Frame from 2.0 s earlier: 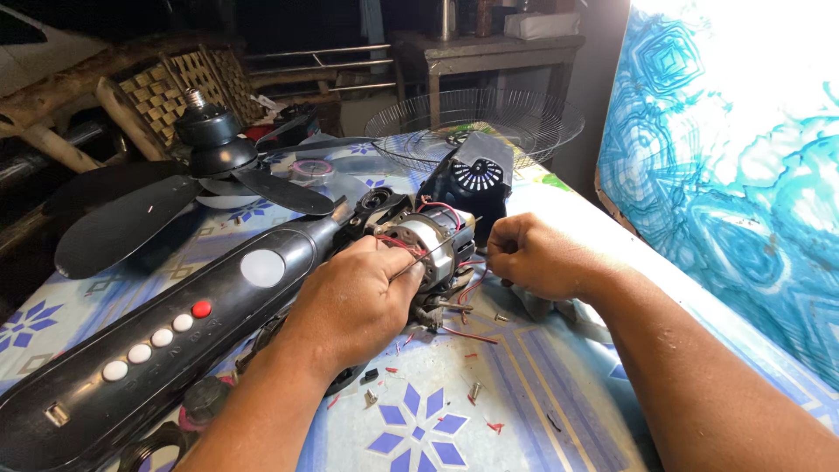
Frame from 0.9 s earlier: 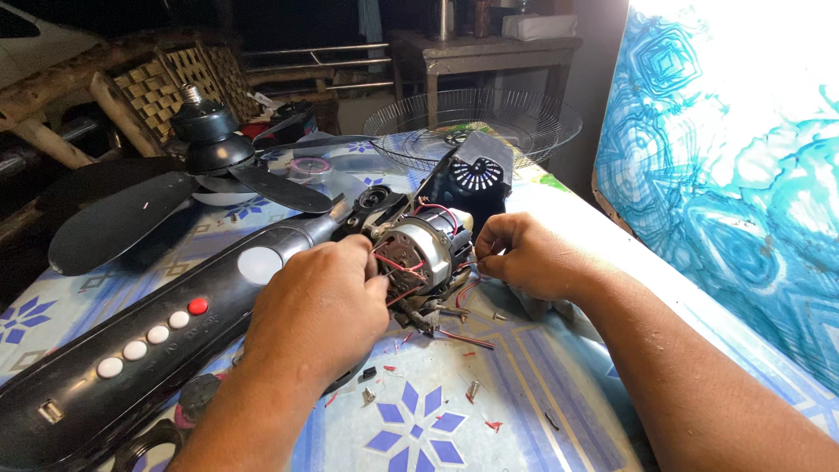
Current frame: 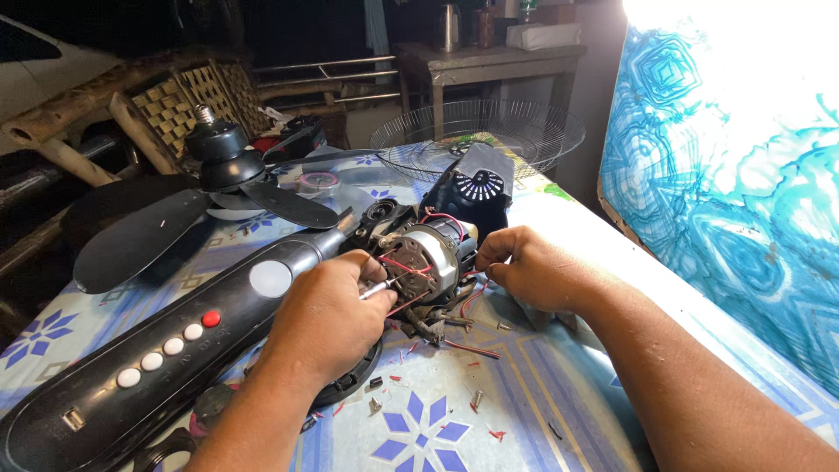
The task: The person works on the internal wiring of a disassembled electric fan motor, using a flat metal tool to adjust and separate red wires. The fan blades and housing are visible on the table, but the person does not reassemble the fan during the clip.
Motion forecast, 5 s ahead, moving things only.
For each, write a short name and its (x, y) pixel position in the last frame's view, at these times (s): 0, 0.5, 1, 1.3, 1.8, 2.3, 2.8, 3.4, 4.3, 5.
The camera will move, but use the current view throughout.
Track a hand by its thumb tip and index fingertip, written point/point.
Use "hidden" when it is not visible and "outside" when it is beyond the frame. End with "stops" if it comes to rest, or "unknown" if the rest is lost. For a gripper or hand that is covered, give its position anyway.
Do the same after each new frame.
silver and black fan motor with red wires: (427, 260) (432, 254) (427, 252) (427, 251) (456, 223) (433, 232) (430, 240) (427, 237) (454, 253) (453, 256)
flat metal blade tool: (402, 275) (352, 239) (336, 198) (327, 194) (330, 213) (358, 230) (405, 247) (451, 252) (460, 264) (463, 271)
long black fan column with buttons: (186, 329) (186, 329) (186, 329) (186, 329) (186, 329) (186, 329) (191, 329) (189, 327) (215, 328) (221, 324)
orange-handled pliers: hidden (333, 363) (333, 363) (333, 363) (333, 363) (333, 363) (287, 343) (298, 329) (311, 327) (309, 330)
left hand: (392, 291)/(378, 280) (389, 265)/(386, 270) (383, 248)/(383, 260) (375, 236)/(383, 253) (338, 240)/(341, 279) (363, 241)/(358, 271) (435, 287)/(403, 265) (433, 291)/(421, 293) (434, 291)/(419, 293) (437, 296)/(421, 302)
right hand: (492, 273)/(482, 273) (488, 270)/(499, 244) (456, 309)/(444, 190) (449, 300)/(439, 201) (453, 258)/(481, 182) (451, 218)/(464, 213) (460, 228)/(462, 238) (455, 203)/(468, 190) (492, 237)/(477, 222) (513, 228)/(504, 225)

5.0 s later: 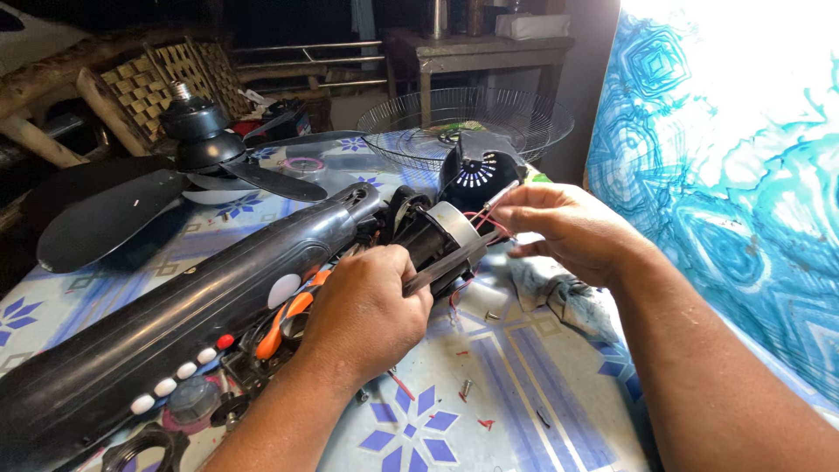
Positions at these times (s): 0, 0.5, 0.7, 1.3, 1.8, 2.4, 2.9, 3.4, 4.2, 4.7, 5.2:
flat metal blade tool: (450, 260) (411, 241) (428, 215) (412, 226) (405, 231) (411, 235) (403, 234) (385, 237) (386, 244) (382, 243) (376, 241)
long black fan column with buttons: (190, 312) (194, 307) (200, 308) (200, 308) (206, 285) stops
black vented motor cover: (481, 178) (481, 178) (481, 178) (481, 178) (502, 179) stops
orange-handled pliers: (287, 319) (271, 326) stops
left hand: (422, 285)/(406, 291) (411, 280)/(399, 289) (409, 283)/(397, 290) (408, 284)/(392, 294) (411, 280)/(400, 283) (401, 282)/(400, 293) (401, 285)/(397, 300) (392, 273)/(389, 280) (393, 283)/(393, 291) (389, 281)/(398, 287) (393, 279)/(398, 280)
right hand: (500, 216)/(491, 214) (508, 198)/(501, 198) (502, 202)/(497, 191) (502, 263)/(502, 269) (509, 250)/(510, 261) (505, 268)/(513, 278) (519, 263)/(532, 280) (518, 250)/(509, 247) (512, 239)/(507, 241) (525, 230)/(512, 223) (525, 235)/(510, 226)

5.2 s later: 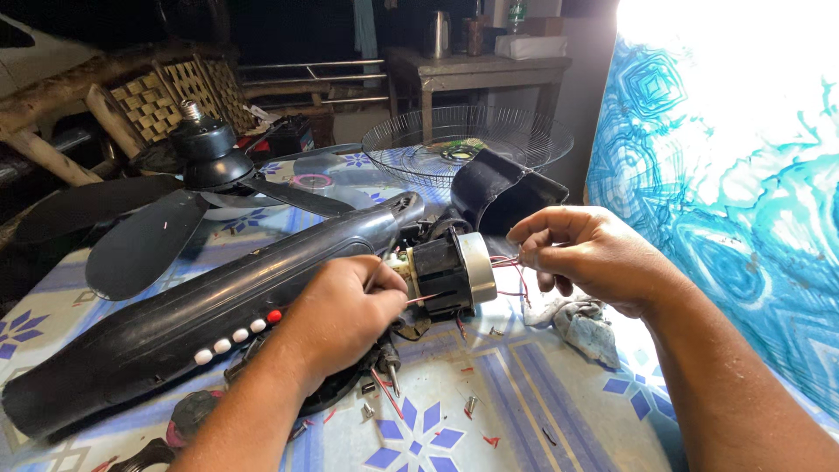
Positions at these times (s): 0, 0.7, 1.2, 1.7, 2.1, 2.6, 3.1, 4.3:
flat metal blade tool: (381, 260) (393, 272) (381, 263) (386, 260) (397, 250) (412, 249) (417, 253) (382, 244)
left hand: (398, 297)/(403, 297) (420, 320)/(404, 321) (411, 294)/(399, 301) (409, 303)/(400, 308) (413, 297)/(402, 301) (407, 295)/(406, 294) (408, 306)/(404, 297) (386, 282)/(386, 288)
right hand: (527, 253)/(513, 244) (512, 254)/(509, 242) (509, 254)/(504, 241) (504, 233)/(509, 220) (481, 222)/(489, 249) (442, 266)/(493, 273) (458, 288)/(479, 248) (447, 264)/(476, 240)

